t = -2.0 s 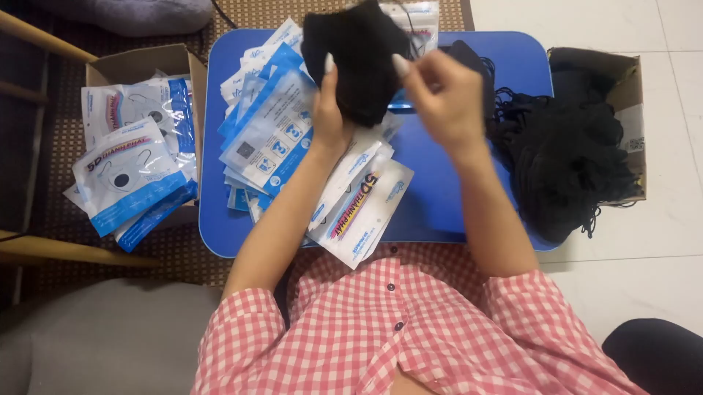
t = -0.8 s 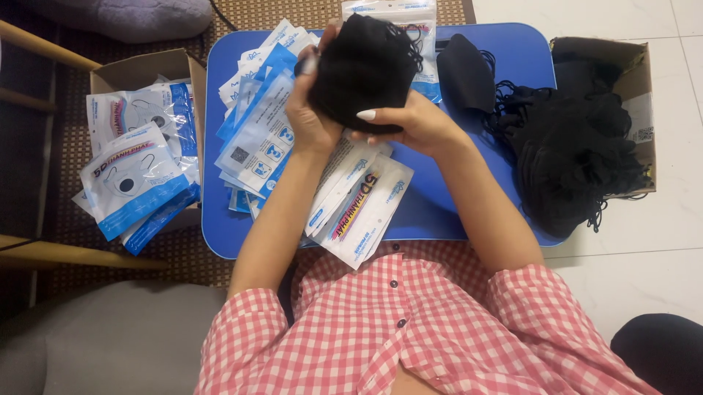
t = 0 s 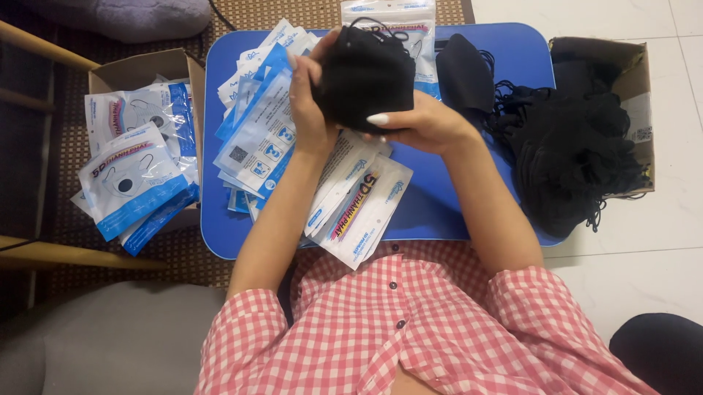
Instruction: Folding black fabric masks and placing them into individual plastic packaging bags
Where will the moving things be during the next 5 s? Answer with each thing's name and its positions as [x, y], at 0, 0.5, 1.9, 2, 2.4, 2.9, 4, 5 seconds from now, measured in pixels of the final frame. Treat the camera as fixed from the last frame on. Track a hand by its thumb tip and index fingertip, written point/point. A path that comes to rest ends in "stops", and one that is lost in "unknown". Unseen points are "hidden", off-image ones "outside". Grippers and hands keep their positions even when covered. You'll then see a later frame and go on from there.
stack of black fabric masks: [366, 79] [370, 72] [430, 53] [432, 55] [432, 56] [398, 65] [369, 99] [380, 99]
blue and white plastic mask bag: [275, 143] [275, 143] [275, 143] [287, 142] [287, 143] [278, 79] [295, 67] [309, 55]
left hand: [290, 65]/[318, 93] [293, 63]/[335, 62] [355, 177]/[331, 157] [333, 176]/[325, 157] [323, 184]/[322, 163] [316, 108]/[317, 89] [326, 84]/[334, 60] [350, 92]/[356, 72]
right hand: [380, 121]/[368, 109] [380, 105]/[371, 98] [447, 55]/[438, 41] [449, 57]/[440, 46] [450, 57]/[440, 46] [428, 91]/[409, 69] [394, 109]/[372, 67] [392, 97]/[378, 70]

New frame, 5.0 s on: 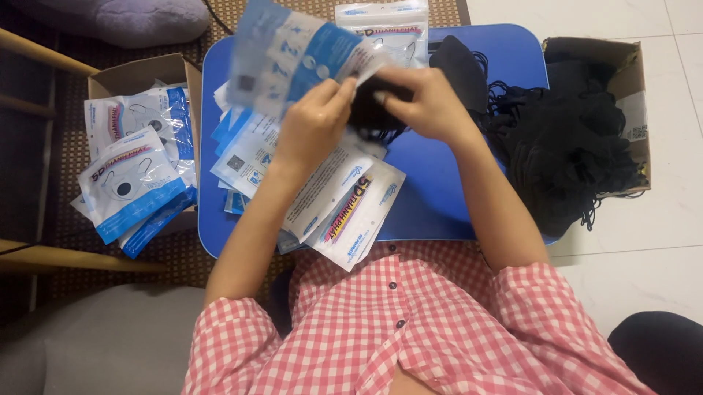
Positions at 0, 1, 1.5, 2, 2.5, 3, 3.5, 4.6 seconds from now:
blue and white plastic mask bag: [302, 64] [370, 51] [381, 56] [401, 51] [424, 41] [425, 47] [104, 67] [128, 129]
filled blue and white mask packet: [390, 44] hidden hidden [386, 60] [420, 49] [421, 53] [110, 76] [126, 103]
left hand: [346, 98]/[352, 77] [360, 69]/[378, 34] [337, 23]/[356, 31] [367, 48]/[353, 47] [383, 24]/outside [399, 69]/[386, 39] [88, 91]/[21, 85] [132, 163]/[90, 168]
right hand: [388, 102]/[373, 75] [403, 88]/[388, 79] [411, 68]/[408, 64] [420, 63]/[432, 55] [455, 41]/[460, 27] [470, 42]/[465, 42] [528, 50]/[528, 24] [523, 68]/[518, 43]

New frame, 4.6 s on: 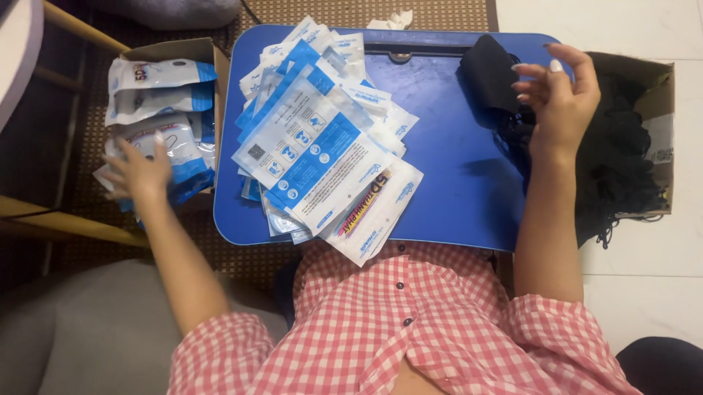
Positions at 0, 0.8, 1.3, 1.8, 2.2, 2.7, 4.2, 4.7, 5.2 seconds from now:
small pile of black fabric masks: [490, 77] [479, 74] [458, 72] [462, 69] [434, 97] [437, 97] [443, 92] stops
bunch of black fabric masks: hidden hidden hidden hidden hidden hidden [373, 69] [374, 71] [391, 80]
left hand: [158, 138]/[117, 139] [228, 46]/outside [395, 81]/[409, 54] [385, 94]/[400, 75] [384, 92]/[397, 76] [384, 92]/[398, 77] [368, 79]/[390, 73] [368, 80]/[388, 72] [374, 81]/[395, 101]
right hand: [555, 73]/[552, 47] [467, 98]/[507, 74] [461, 99]/[459, 77] [459, 99]/[501, 46] [464, 88]/[462, 77] [434, 126]/[440, 92] [434, 131]/[437, 92] [450, 114]/[443, 97] [429, 98]/[422, 79]

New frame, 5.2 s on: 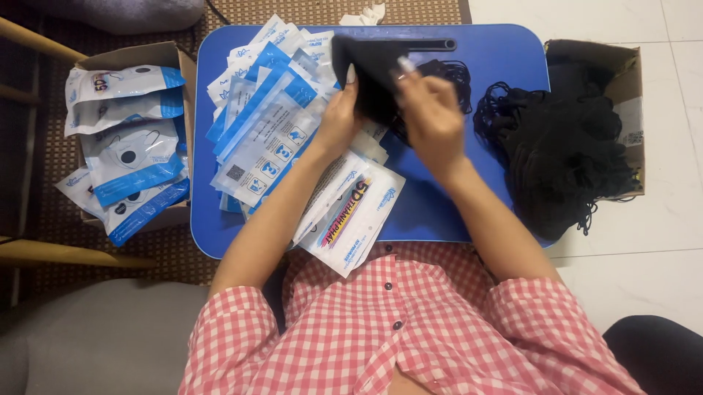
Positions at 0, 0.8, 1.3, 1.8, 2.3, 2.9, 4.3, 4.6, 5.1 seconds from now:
bunch of black fabric masks: [368, 77] [345, 60] [347, 61] [365, 68] [367, 66] [348, 65] [339, 60] [344, 62] [347, 66]
left hand: [350, 79]/[373, 98] [327, 69]/[353, 71] [332, 74]/[354, 72] [349, 78]/[361, 100] [358, 88]/[366, 101] [335, 78]/[345, 81] [324, 70]/[343, 71] [328, 73]/[343, 75] [330, 73]/[343, 78]
right hand: [408, 94]/[400, 75] [409, 123]/[415, 87] [423, 118]/[414, 88] [459, 76]/[466, 48] [380, 115]/[385, 83] [416, 129]/[417, 94] [412, 125]/[413, 86] [418, 134]/[414, 92] [457, 81]/[459, 51]

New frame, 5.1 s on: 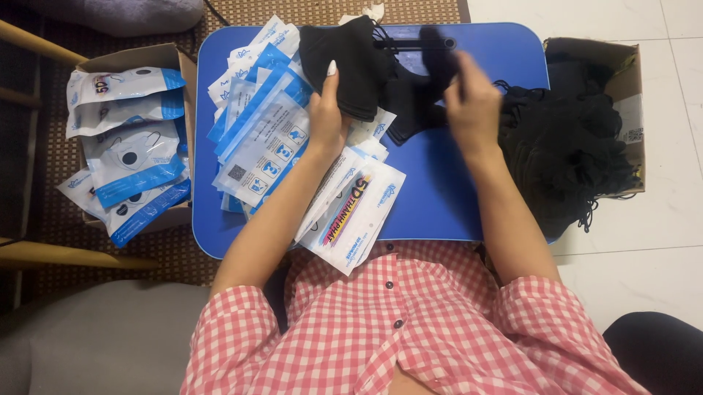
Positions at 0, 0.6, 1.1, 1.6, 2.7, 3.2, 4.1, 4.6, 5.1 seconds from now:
bunch of black fabric masks: [347, 66] [370, 65] [339, 61] [344, 63] [350, 61] [344, 60] [347, 62] stops
left hand: [330, 73]/[343, 78] [345, 82]/[370, 96] [328, 75]/[338, 80] [334, 77]/[343, 81] [342, 79]/[346, 99] stops
right hand: [458, 80]/[459, 50] [375, 127]/[370, 93] [404, 134]/[411, 91] [441, 123]/[407, 73] [425, 94]/[429, 54] [400, 134]/[398, 92] [410, 132]/[408, 101] [415, 129]/[409, 96] [439, 85]/[440, 112]

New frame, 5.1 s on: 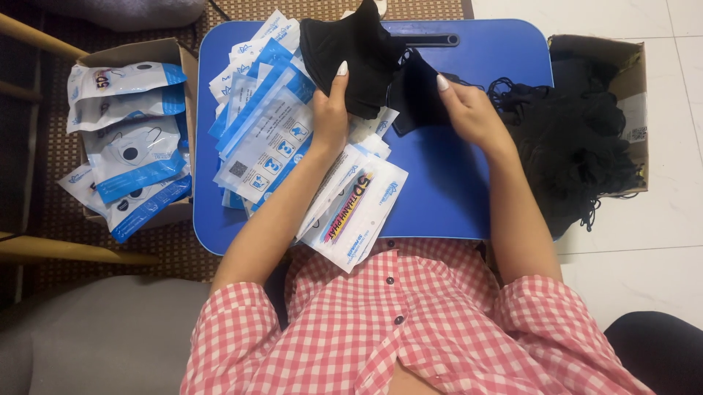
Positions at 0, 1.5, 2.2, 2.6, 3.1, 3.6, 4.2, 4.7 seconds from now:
small pile of black fabric masks: [417, 97] [417, 97] [417, 97] [417, 97] [417, 97] [414, 89] [392, 52] hidden
bunch of black fabric masks: [351, 58] [335, 50] [348, 52] [367, 65] [338, 50] [343, 53] [362, 62] [359, 56]
left hand: [341, 74]/[346, 93] [328, 69]/[335, 85] [338, 69]/[349, 89] [353, 76]/[365, 104] [334, 71]/[334, 87] [337, 73]/[338, 88] [352, 74]/[361, 104] [353, 73]/[360, 91]
right hand: [441, 83]/[442, 109] [408, 126]/[416, 84] [469, 67]/[480, 35] [407, 103]/[386, 82] [410, 112]/[410, 74] [409, 122]/[404, 111] [406, 103]/[394, 91] [534, 97]/[589, 69]

